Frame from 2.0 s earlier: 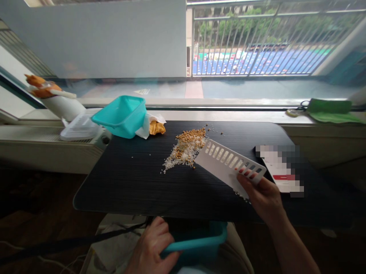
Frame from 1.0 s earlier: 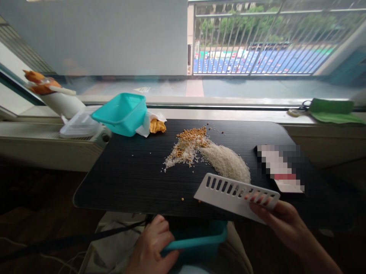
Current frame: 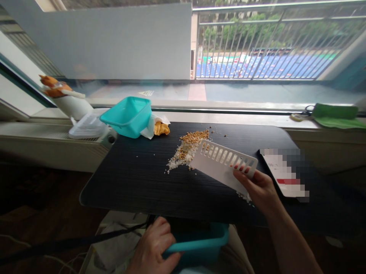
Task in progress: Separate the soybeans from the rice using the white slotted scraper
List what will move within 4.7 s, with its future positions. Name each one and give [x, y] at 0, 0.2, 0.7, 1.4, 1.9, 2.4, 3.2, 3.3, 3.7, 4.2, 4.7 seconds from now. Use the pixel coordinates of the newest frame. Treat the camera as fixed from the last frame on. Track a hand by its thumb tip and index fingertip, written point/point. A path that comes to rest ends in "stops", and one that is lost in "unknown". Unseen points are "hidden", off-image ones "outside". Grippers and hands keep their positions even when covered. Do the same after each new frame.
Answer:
white slotted scraper: [223, 165] [225, 166] [222, 174] [204, 181] [186, 173] [227, 169] [231, 162] [232, 163] [234, 166] [232, 165] [231, 167]
teal plastic tub with soybeans: [194, 243] [195, 242] [167, 237] [168, 239] [189, 242] stops
left hand: [172, 247]/[172, 258] [172, 245]/[173, 256] [151, 241]/[149, 256] [149, 246]/[149, 259] [167, 246]/[165, 258] [165, 243]/[166, 255] [168, 243]/[167, 254] stops
right hand: [234, 171]/[231, 169] [235, 173]/[233, 172] [234, 180]/[231, 177] [214, 189]/[212, 185] [194, 184]/[191, 179] [232, 181]/[231, 179] [237, 172]/[236, 169] [238, 174]/[237, 170] [239, 173]/[239, 169] [237, 174]/[236, 170] [238, 176]/[236, 172]

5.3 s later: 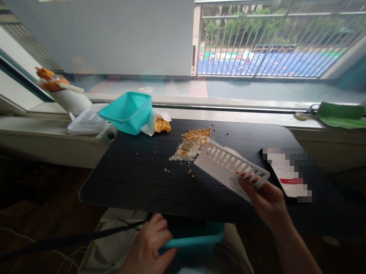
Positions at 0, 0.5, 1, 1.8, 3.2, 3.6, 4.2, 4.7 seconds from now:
white slotted scraper: [230, 170] [231, 202] [213, 199] [213, 160] [216, 164] [215, 182] [228, 192] [216, 199]
teal plastic tub with soybeans: [190, 240] [191, 240] [190, 240] [173, 238] [188, 239] [189, 240] stops
small heap of mixed rice and soybeans: [186, 151] [186, 151] [186, 151] [186, 151] [183, 155] [184, 159] stops
left hand: [169, 241]/[168, 252] [167, 242]/[167, 255] [169, 243]/[167, 256] [151, 245]/[150, 257] [166, 243]/[164, 254] [167, 241]/[165, 253] [169, 242]/[167, 255] [165, 243]/[165, 256]
right hand: [239, 181]/[237, 176] [248, 207]/[242, 202] [228, 206]/[224, 204] [221, 171]/[221, 175] [226, 173]/[220, 170] [229, 189]/[222, 188] [241, 200]/[234, 197] [230, 205]/[223, 206]

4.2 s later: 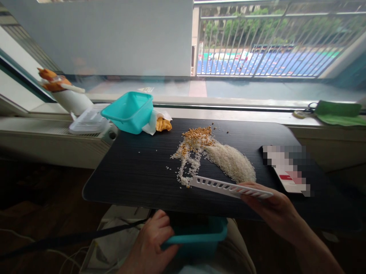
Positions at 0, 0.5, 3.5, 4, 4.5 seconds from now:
white slotted scraper: [229, 188] [218, 194] [198, 140] [191, 140] [191, 147]
left hand: [172, 238]/[170, 250] [168, 239]/[168, 251] [177, 234]/[169, 240] unknown
right hand: [241, 196]/[234, 193] [231, 200]/[224, 201] [209, 146]/[205, 150] [202, 143]/[198, 143] [202, 149]/[197, 148]

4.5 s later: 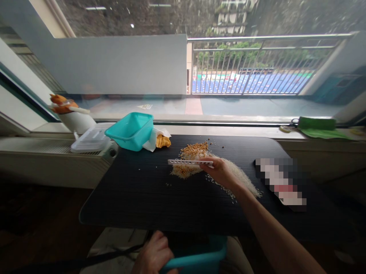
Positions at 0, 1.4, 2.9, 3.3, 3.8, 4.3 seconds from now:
white slotted scraper: [190, 163] [195, 193] [212, 237] [164, 232] [233, 218] [227, 223]
teal plastic tub with soybeans: [195, 255] [198, 260] [177, 264] [157, 268] [188, 268] [185, 269]
small heap of mixed rice and soybeans: [184, 170] [185, 199] stops
left hand: [170, 263]/[169, 273] [174, 267]/outside [160, 264]/outside [145, 272]/outside [173, 267]/outside [174, 267]/outside
right hand: [201, 164]/[196, 164] [208, 191]/[202, 191] [228, 251]/[222, 240] [186, 238]/[185, 236] [251, 239]/[249, 226] [243, 239]/[242, 230]

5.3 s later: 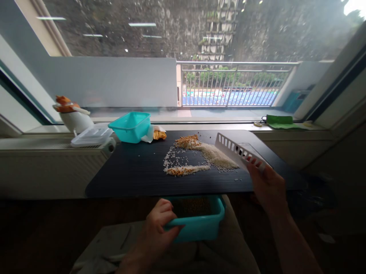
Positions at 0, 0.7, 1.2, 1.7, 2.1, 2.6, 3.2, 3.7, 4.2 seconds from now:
white slotted scraper: [239, 154] [224, 147] [231, 151] [229, 143] [214, 148] [205, 161] [210, 161] stops
teal plastic tub with soybeans: [193, 218] [199, 218] [203, 218] [206, 224] [197, 221] [186, 218] stops
right hand: [246, 163]/[246, 157] [234, 149]/[232, 150] [244, 156]/[242, 155] [243, 150]/[240, 148] [228, 152]/[226, 150] [218, 161]/[214, 160] [222, 160]/[218, 159] stops

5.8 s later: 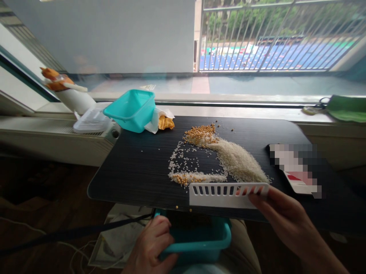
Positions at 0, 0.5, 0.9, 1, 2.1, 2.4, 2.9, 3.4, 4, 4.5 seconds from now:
white slotted scraper: [228, 195] [208, 198] [225, 177] [224, 176] [224, 186] [223, 188] [206, 190] [190, 196] [229, 196] [223, 189]
teal plastic tub with soybeans: [193, 240] [192, 240] [192, 239] [193, 239] [186, 237] [186, 237] [183, 236] [178, 234] [187, 236] [188, 236]
left hand: [173, 243]/[173, 256] [172, 243]/[172, 256] [173, 243]/[172, 257] [173, 243]/[172, 257] [165, 242]/[166, 256] [165, 242]/[166, 257] [163, 241]/[163, 255] [158, 241]/[160, 254] [166, 240]/[167, 255] [167, 241]/[168, 255]
right hand: [249, 195]/[242, 191] [228, 197]/[220, 196] [241, 184]/[238, 180] [242, 182]/[239, 179] [243, 190]/[237, 186] [243, 190]/[236, 188] [227, 193]/[221, 189] [209, 191]/[202, 191] [251, 198]/[245, 192] [241, 197]/[238, 192]

